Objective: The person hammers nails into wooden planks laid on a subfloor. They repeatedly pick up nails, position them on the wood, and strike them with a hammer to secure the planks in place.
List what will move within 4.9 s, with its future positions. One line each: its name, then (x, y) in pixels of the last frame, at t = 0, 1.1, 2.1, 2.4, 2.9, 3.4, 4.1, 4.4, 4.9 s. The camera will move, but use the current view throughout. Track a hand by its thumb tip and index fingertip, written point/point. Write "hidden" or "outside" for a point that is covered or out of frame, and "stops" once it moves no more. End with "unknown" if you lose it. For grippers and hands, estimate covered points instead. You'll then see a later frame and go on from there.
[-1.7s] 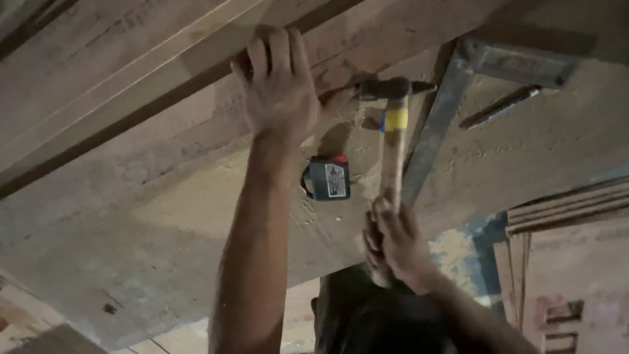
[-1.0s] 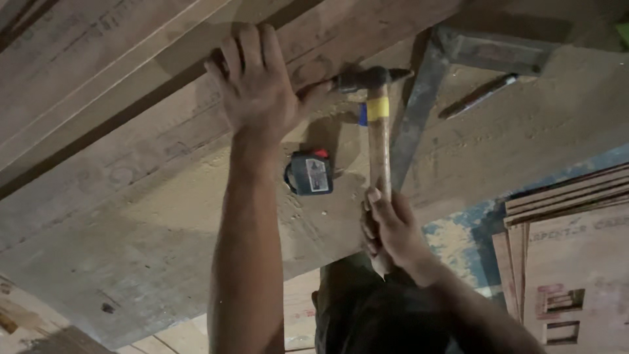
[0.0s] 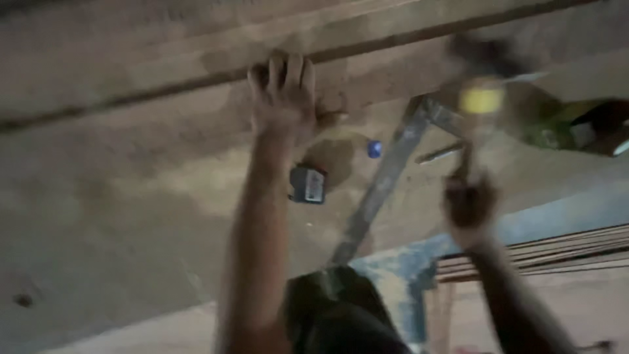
wooden-handled hammer with yellow band: (480, 110) (447, 127) (423, 207) (429, 211) (440, 216) (451, 221) (467, 190) (421, 135) (438, 139)
left hand: (341, 119)/(305, 64) (347, 123)/(312, 67) (370, 121)/(368, 102) (506, 140)/(505, 134) (504, 140)/(501, 135) (461, 182)/(453, 180) (359, 138)/(355, 144) (371, 85)/(370, 78) (378, 87)/(374, 84)
right hand: (462, 186)/(461, 177) (447, 185)/(446, 188) (470, 243)/(472, 237) (484, 238)/(461, 215) (481, 242)/(467, 229) (475, 264)/(482, 272) (481, 244)/(487, 237) (437, 191)/(448, 190) (432, 187)/(430, 194)

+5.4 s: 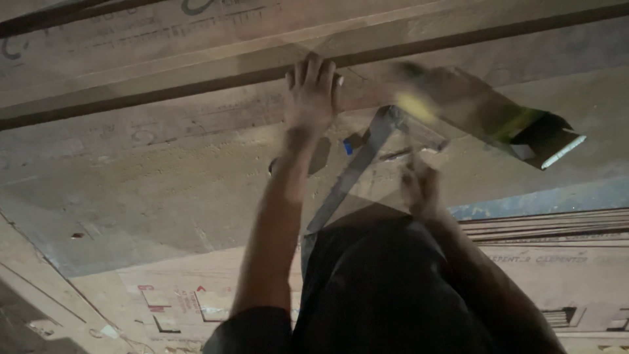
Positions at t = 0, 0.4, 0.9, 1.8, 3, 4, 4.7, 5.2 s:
wooden-handled hammer with yellow band: (415, 116) (390, 113) (423, 105) hidden (398, 183) (372, 183) (354, 147) (363, 159)
left hand: (340, 80)/(332, 63) (333, 79)/(327, 62) (335, 83)/(326, 58) (497, 133)/(504, 121) (364, 99)/(361, 90) (325, 99)/(322, 94) (328, 106)/(326, 100) (290, 121)/(266, 73)
right hand: (418, 172)/(414, 172) (414, 172)/(414, 164) (420, 164)/(425, 163) (428, 220)/(431, 215) (438, 214)/(442, 209) (357, 227)/(357, 225) (343, 194)/(347, 192) (353, 201)/(356, 197)

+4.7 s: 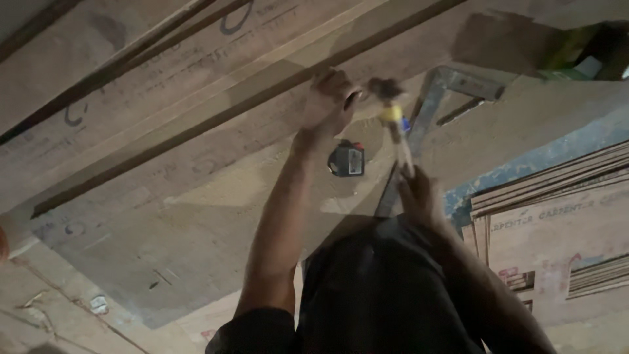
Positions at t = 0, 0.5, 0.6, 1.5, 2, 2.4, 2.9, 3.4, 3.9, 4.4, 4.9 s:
wooden-handled hammer with yellow band: (396, 128) (406, 138) (410, 147) (401, 153) (416, 168) (427, 163) (437, 141) (525, 155) (408, 109) (441, 108) (448, 178)
left hand: (362, 93)/(359, 88) (324, 121)/(294, 81) (306, 131)/(268, 94) (283, 137)/(239, 93) (235, 157)/(186, 118) (236, 160)/(188, 120) (230, 162)/(189, 129) (237, 162)/(192, 130) (241, 156)/(197, 126) (245, 158)/(198, 118) (246, 159)/(217, 113)
right hand: (399, 177)/(401, 175) (409, 182)/(409, 178) (412, 187)/(413, 183) (419, 189)/(427, 188) (426, 202)/(434, 199) (432, 198)/(438, 199) (435, 184)/(436, 186) (441, 179)/(440, 181) (443, 159)/(443, 163) (451, 154)/(455, 159) (455, 216)/(459, 221)

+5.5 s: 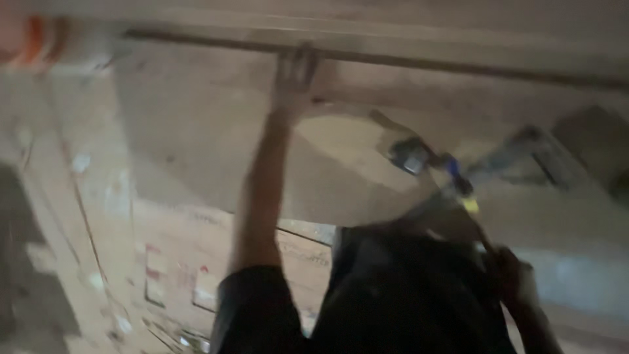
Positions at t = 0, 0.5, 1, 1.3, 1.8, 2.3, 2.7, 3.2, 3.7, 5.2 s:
wooden-handled hammer with yellow band: (475, 215) (530, 207) (499, 227) (476, 254) (487, 282) (532, 306) (565, 289) (563, 297) (499, 223) (382, 139)
left hand: (331, 104)/(316, 46) (302, 96)/(288, 47) (304, 91)/(292, 48) (286, 89)/(280, 44) (597, 183)/(606, 177) (625, 183)/outside (624, 177)/(624, 176) (586, 167)/(594, 152) (336, 96)/(336, 93) (332, 113)/(324, 65)
right hand: (488, 255)/(494, 256) (502, 242)/(502, 253) (482, 258)/(479, 270) (462, 289)/(459, 296) (469, 312)/(461, 319) (500, 330)/(484, 334) (529, 318)/(510, 323) (511, 321)/(493, 324) (479, 262)/(470, 266) (384, 184)/(388, 190)

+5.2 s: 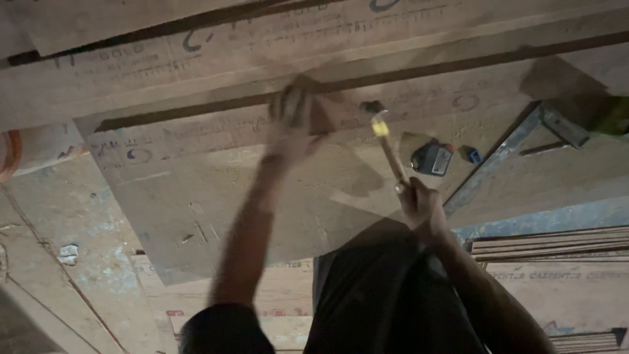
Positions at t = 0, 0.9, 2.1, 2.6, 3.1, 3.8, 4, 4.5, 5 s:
wooden-handled hammer with yellow band: (385, 144) (400, 180) (341, 184) (339, 181) (342, 175) (327, 182) (326, 184) (324, 183) (316, 179)
left hand: (329, 133)/(309, 90) (280, 137)/(256, 92) (276, 144)/(252, 97) (282, 144)/(264, 98) (284, 143)/(269, 103) (270, 149)/(254, 105) (284, 148)/(270, 100) (296, 144)/(289, 101) (265, 142)/(269, 102)
right hand: (402, 186)/(407, 189) (408, 219)/(408, 216) (333, 229)/(315, 239) (332, 228)/(316, 242) (330, 212)/(318, 229) (313, 216)/(303, 233) (311, 219)/(302, 234) (310, 218)/(300, 233) (308, 214)/(301, 231)

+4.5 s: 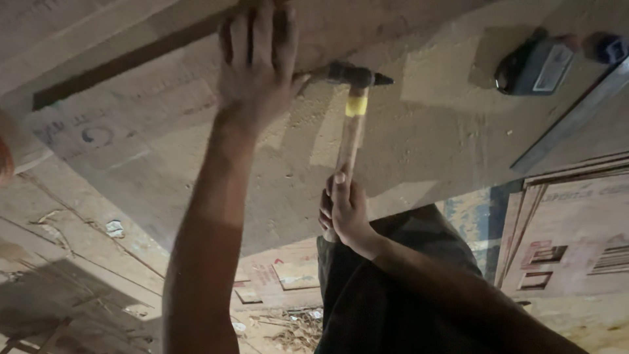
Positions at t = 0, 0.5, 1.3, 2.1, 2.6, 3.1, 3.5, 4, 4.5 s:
wooden-handled hammer with yellow band: (353, 128) (342, 124) (389, 123) (502, 42) (477, 33) outside (465, 71) (455, 128) (451, 113)
left hand: (308, 80)/(286, 15) (267, 84)/(259, 24) (294, 76)/(278, 12) (320, 67)/(304, 3) (319, 62)/(304, 1) (319, 61)/(303, 0) (319, 49)/outside (375, 55)/outside (360, 36)/outside
right hand: (341, 175)/(331, 194) (338, 171)/(332, 193) (385, 185)/(380, 172) (470, 125)/(474, 130) (509, 123)/(500, 116) (514, 104)/(500, 98) (474, 120)/(478, 116) (459, 174)/(466, 178) (458, 164)/(465, 152)

